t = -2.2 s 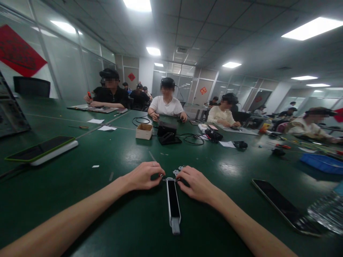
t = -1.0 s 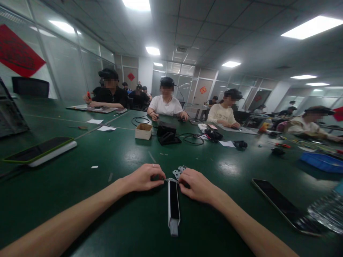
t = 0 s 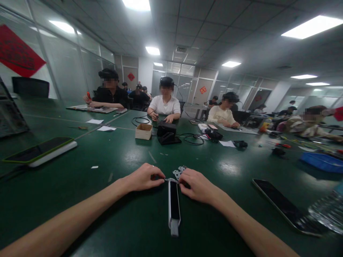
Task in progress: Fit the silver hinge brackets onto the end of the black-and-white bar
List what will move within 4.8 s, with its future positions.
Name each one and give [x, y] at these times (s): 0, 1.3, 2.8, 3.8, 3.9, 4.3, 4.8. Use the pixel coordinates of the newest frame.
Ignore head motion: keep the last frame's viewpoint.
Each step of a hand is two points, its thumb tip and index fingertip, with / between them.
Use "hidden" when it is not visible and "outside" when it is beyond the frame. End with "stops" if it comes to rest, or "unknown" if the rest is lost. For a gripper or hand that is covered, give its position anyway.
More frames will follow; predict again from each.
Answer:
black-and-white bar: [174, 204] [173, 204] [181, 207] [173, 205] stops
silver hinge brackets: [179, 172] [179, 172] [179, 172] [180, 173] [180, 173] [179, 173] [197, 169]
right hand: [182, 185]/[181, 187] [182, 185]/[182, 187] [181, 184]/[178, 186] [187, 174]/[183, 169] [184, 174]/[181, 168] [180, 171]/[182, 173] [199, 166]/[201, 168]

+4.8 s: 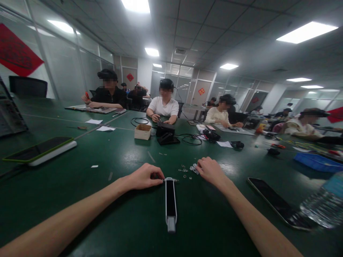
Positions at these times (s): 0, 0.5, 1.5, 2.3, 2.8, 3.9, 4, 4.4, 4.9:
left hand: [162, 183]/[164, 181] [164, 183]/[165, 179] [164, 184]/[166, 180] [165, 185]/[164, 182] [168, 182]/[166, 181] [160, 183]/[158, 184] stops
right hand: [197, 165]/[199, 168] [186, 172]/[182, 170] [185, 170]/[183, 172] [171, 181]/[170, 182] [171, 179]/[171, 181] [178, 182]/[176, 182] stops

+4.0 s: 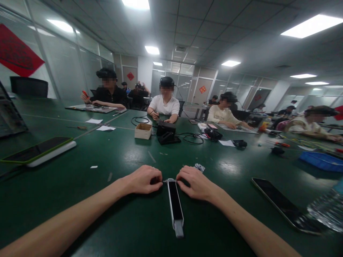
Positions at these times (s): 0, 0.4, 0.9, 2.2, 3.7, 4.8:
left hand: [160, 185]/[159, 185] [162, 185]/[159, 185] [160, 184]/[159, 186] [163, 185]/[160, 184] [163, 185]/[161, 184] [167, 185]/[166, 185]
right hand: [179, 182]/[177, 183] [178, 182]/[176, 183] [178, 183]/[176, 183] [187, 173]/[184, 173] [187, 171]/[188, 173] [171, 183]/[170, 185]

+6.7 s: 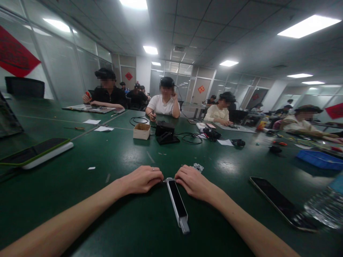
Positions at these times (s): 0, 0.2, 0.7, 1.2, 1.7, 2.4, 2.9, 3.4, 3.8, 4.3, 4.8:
right hand: [177, 181]/[175, 181] [178, 181]/[176, 182] [178, 180]/[177, 182] [177, 181]/[177, 182] [190, 169]/[186, 165] [188, 172]/[187, 173] [189, 172]/[187, 172] [190, 172]/[188, 173] [189, 173]/[187, 173] [192, 179]/[189, 180] [186, 178]/[184, 178]

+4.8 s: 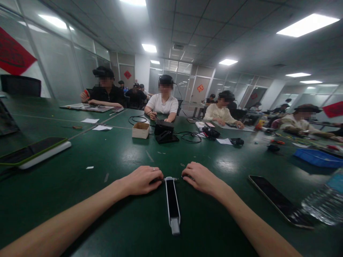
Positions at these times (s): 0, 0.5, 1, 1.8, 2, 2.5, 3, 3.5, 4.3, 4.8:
right hand: [185, 177]/[184, 177] [189, 171]/[187, 172] [190, 173]/[190, 177] [181, 181]/[179, 181] [181, 180]/[180, 181] [180, 181]/[178, 181] [178, 182]/[176, 182] [175, 184]/[174, 181] [176, 184]/[175, 183] [179, 181]/[178, 181]

